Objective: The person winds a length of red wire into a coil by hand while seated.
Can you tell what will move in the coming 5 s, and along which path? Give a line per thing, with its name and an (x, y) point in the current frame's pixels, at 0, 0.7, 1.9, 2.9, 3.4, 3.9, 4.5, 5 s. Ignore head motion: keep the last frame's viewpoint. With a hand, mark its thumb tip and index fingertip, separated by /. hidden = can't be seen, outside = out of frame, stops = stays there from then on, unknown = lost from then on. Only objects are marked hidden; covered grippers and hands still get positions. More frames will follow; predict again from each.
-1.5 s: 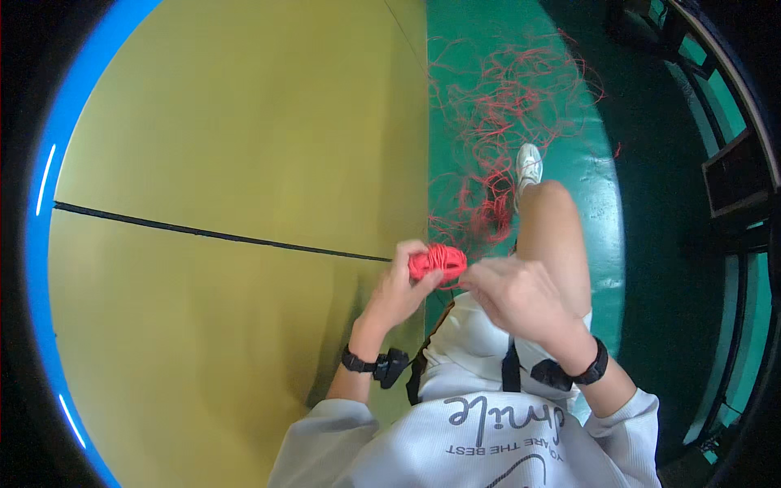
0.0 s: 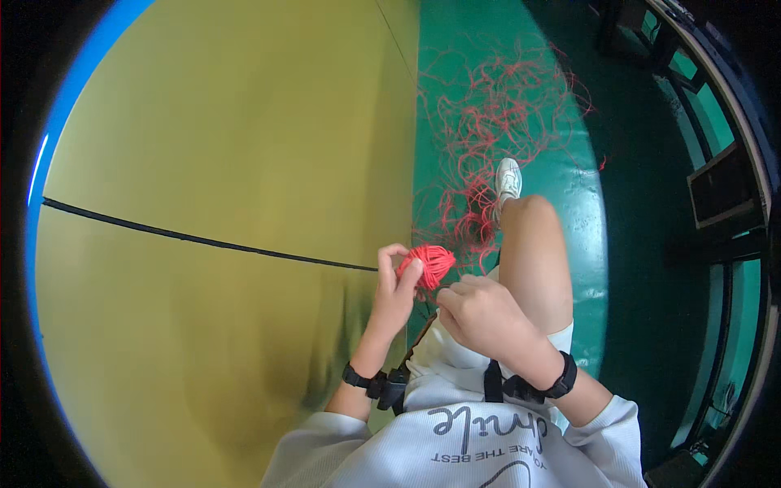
coil of red wire: (428, 266) (424, 275) (442, 316) (273, 158) (351, 172) (424, 272) (440, 307) (349, 253)
left hand: (416, 259)/(405, 251) (416, 268)/(406, 257) (433, 309)/(433, 293) (202, 180)/(265, 125) (327, 165)/(344, 173) (421, 263)/(413, 257) (421, 313)/(440, 278) (306, 263)/(342, 222)
right hand: (448, 307)/(457, 307) (439, 298)/(444, 292) (441, 304)/(443, 297) (421, 254)/(429, 261) (459, 313)/(480, 325) (456, 268)/(487, 276) (442, 230)/(459, 245) (434, 270)/(443, 273)

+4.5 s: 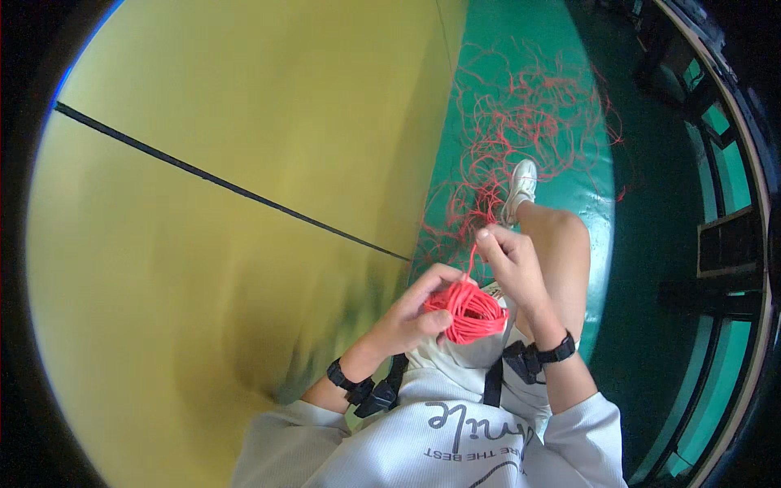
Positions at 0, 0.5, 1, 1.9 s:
coil of red wire: (466, 312) (390, 245) (215, 397) (266, 313)
left hand: (453, 317)/(467, 282) (347, 249)/(383, 209) (161, 330)/(183, 327) (202, 336)/(249, 245)
right hand: (476, 235)/(488, 253) (459, 273)/(466, 277) (489, 196)/(490, 187) (565, 88)/(564, 86)

